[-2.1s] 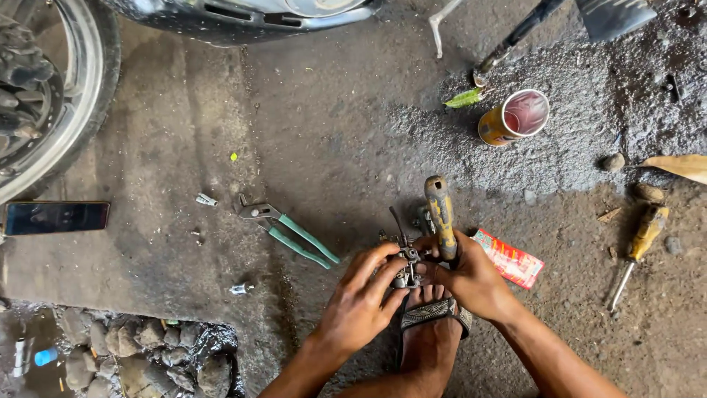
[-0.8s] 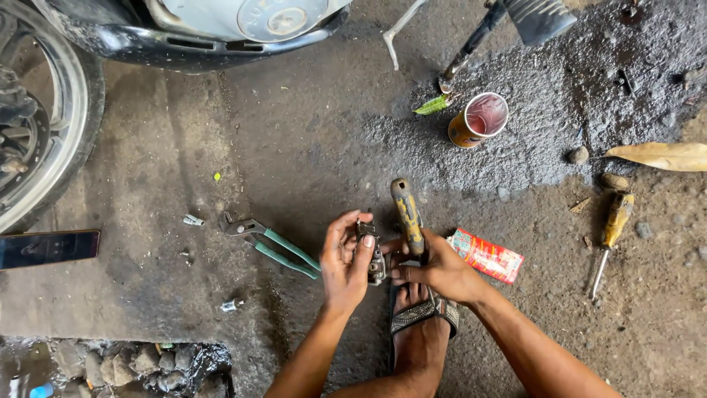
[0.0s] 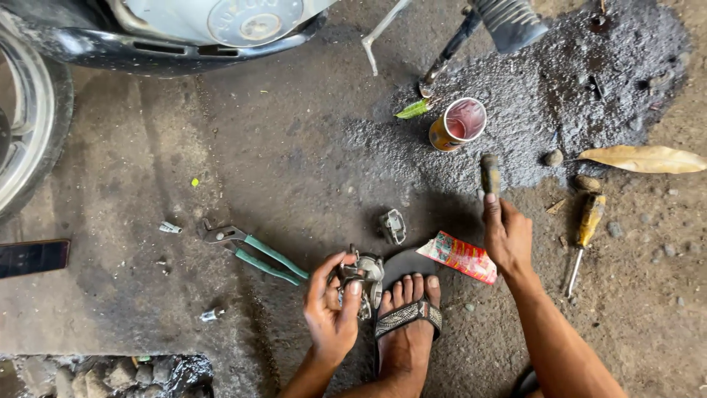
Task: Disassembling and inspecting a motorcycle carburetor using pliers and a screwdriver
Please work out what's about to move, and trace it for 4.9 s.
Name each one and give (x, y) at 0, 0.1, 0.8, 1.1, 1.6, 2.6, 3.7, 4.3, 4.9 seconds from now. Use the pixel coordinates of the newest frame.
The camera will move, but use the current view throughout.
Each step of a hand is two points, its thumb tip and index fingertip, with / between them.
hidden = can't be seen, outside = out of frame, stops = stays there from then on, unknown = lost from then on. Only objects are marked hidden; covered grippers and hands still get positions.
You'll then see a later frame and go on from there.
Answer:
screwdriver with worn yellow-black handle: (490, 186) (505, 182) (496, 211) (550, 195) stops
metal carburetor body: (360, 283) (362, 284) (358, 271) (365, 288) (389, 295) (382, 306) stops
small dark carburetor float: hidden hidden hidden hidden hidden (383, 289) (389, 313) (399, 330) (344, 299)
left hand: (351, 283)/(341, 256) (347, 280)/(341, 255) (346, 254)/(337, 231) (359, 284)/(359, 260) (391, 308)/(391, 280) (369, 300)/(392, 276) (360, 313)/(389, 305) (372, 323)/(390, 331) (330, 278)/(360, 285)
right hand: (490, 196)/(485, 226) (505, 197)/(495, 219) (445, 257)/(449, 219) (456, 274)/(453, 245) (449, 271)/(445, 232) (399, 290)/(402, 276) (409, 329)/(411, 320) (414, 351)/(413, 330) (420, 300)/(413, 285)

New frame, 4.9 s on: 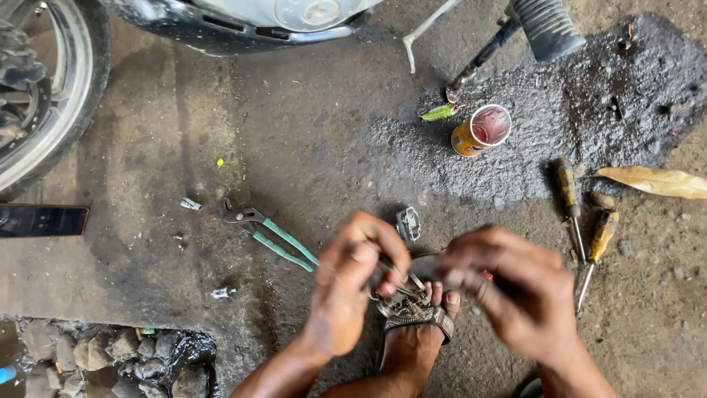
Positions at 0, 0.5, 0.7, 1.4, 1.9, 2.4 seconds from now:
green-handled pliers: (264, 229) (264, 229) (264, 229) (264, 229) (260, 232) (291, 253)
small dark carburetor float: (381, 271) (363, 254) (368, 259) (284, 243) hidden hidden
left hand: (372, 248)/(394, 261) (365, 233)/(368, 237) (374, 238)/(373, 246) (293, 230)/(290, 248) (283, 247)/(275, 263) (278, 268)/(276, 281)
right hand: (449, 282)/(441, 268) (446, 225)/(444, 219) (463, 213)/(463, 207) (466, 215)/(483, 231) (445, 222)/(461, 234) (381, 266)/(369, 247)

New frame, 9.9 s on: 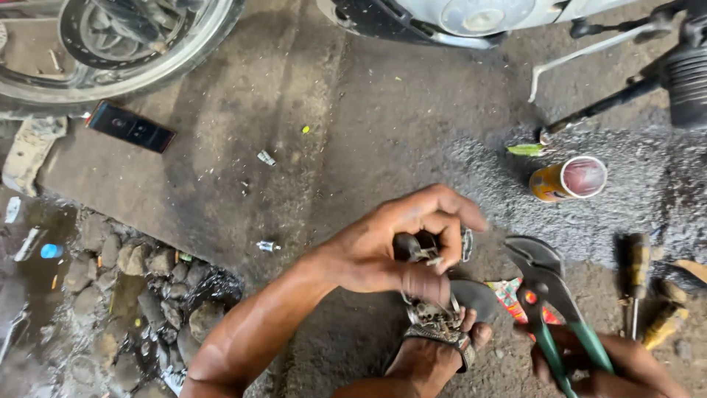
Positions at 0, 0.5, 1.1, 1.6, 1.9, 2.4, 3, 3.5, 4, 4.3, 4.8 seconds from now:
metal carburetor body: (433, 314) (433, 314) (433, 314) (436, 300) (454, 302) (555, 296) (521, 312) (457, 335) (443, 336) stops
green-handled pliers: (552, 310) (592, 312) (602, 338) stops
small dark carburetor float: (418, 248) (438, 224) (430, 256) (421, 255) (423, 250) (437, 249) (457, 247) (440, 268) (428, 282) (428, 278) (429, 287)
left hand: (439, 294)/(482, 228) (445, 224)/(461, 217) (446, 259)/(452, 256) (417, 245)/(422, 241) (420, 247)/(425, 238) (537, 294)/(540, 272) (459, 235)/(476, 231) (441, 292)/(453, 294) (421, 272)/(433, 268) (420, 261)/(433, 262) (422, 269)/(431, 268)
right hand: (577, 372)/(536, 337) (592, 350)/(606, 308) (516, 337)/(527, 295) (431, 336)/(445, 282) (452, 322)/(447, 276) (549, 344)/(515, 251) (490, 344)/(523, 287) (454, 340)/(465, 318) (460, 283)/(466, 294) (442, 281)/(459, 290) (443, 278)/(446, 286)

